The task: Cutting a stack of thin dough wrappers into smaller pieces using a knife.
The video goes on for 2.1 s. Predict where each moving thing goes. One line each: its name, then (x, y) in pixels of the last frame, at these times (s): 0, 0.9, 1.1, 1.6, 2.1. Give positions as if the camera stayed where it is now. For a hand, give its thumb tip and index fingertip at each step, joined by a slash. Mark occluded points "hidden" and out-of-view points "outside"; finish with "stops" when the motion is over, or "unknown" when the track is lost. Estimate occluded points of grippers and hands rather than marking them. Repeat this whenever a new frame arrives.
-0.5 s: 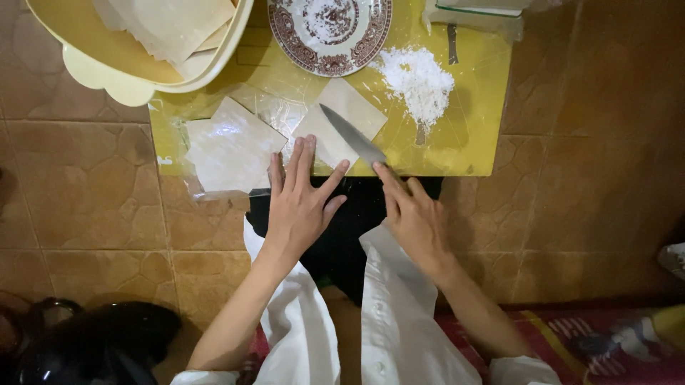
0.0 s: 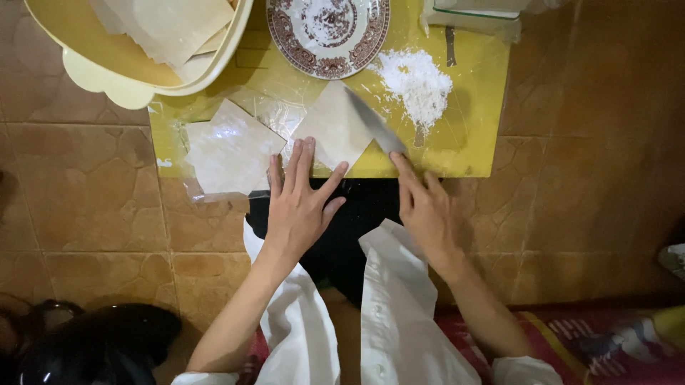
kitchen knife: (383, 133) (360, 152) (357, 151) (379, 133) (367, 156)
left hand: (345, 197)/(348, 164) (366, 190)/(343, 153) (365, 189)/(346, 158) (354, 192)/(345, 157) (355, 189)/(346, 154)
right hand: (406, 178)/(393, 152) (387, 197)/(373, 171) (382, 195)/(366, 170) (397, 182)/(384, 156) (395, 197)/(381, 173)

